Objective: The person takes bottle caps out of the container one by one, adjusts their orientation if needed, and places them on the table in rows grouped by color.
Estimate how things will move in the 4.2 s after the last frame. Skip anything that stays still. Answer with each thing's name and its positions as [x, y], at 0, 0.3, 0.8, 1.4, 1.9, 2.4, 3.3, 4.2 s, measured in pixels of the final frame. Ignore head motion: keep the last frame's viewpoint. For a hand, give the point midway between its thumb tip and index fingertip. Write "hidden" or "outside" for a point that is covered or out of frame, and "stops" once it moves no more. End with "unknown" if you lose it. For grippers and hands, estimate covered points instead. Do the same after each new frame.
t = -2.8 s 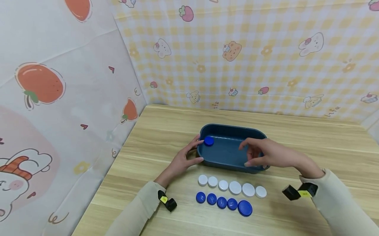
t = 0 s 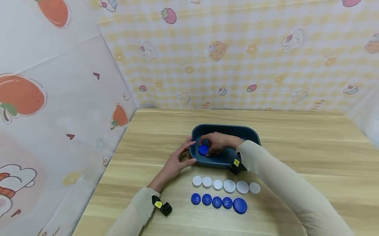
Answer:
blue bottle cap: [203, 149] [205, 150] [207, 151] [215, 150] [228, 156] [248, 180] [259, 207] [258, 208]
right hand: [200, 151] [202, 152] [203, 152] [211, 151] [224, 159] [245, 184] [256, 211] [255, 213]

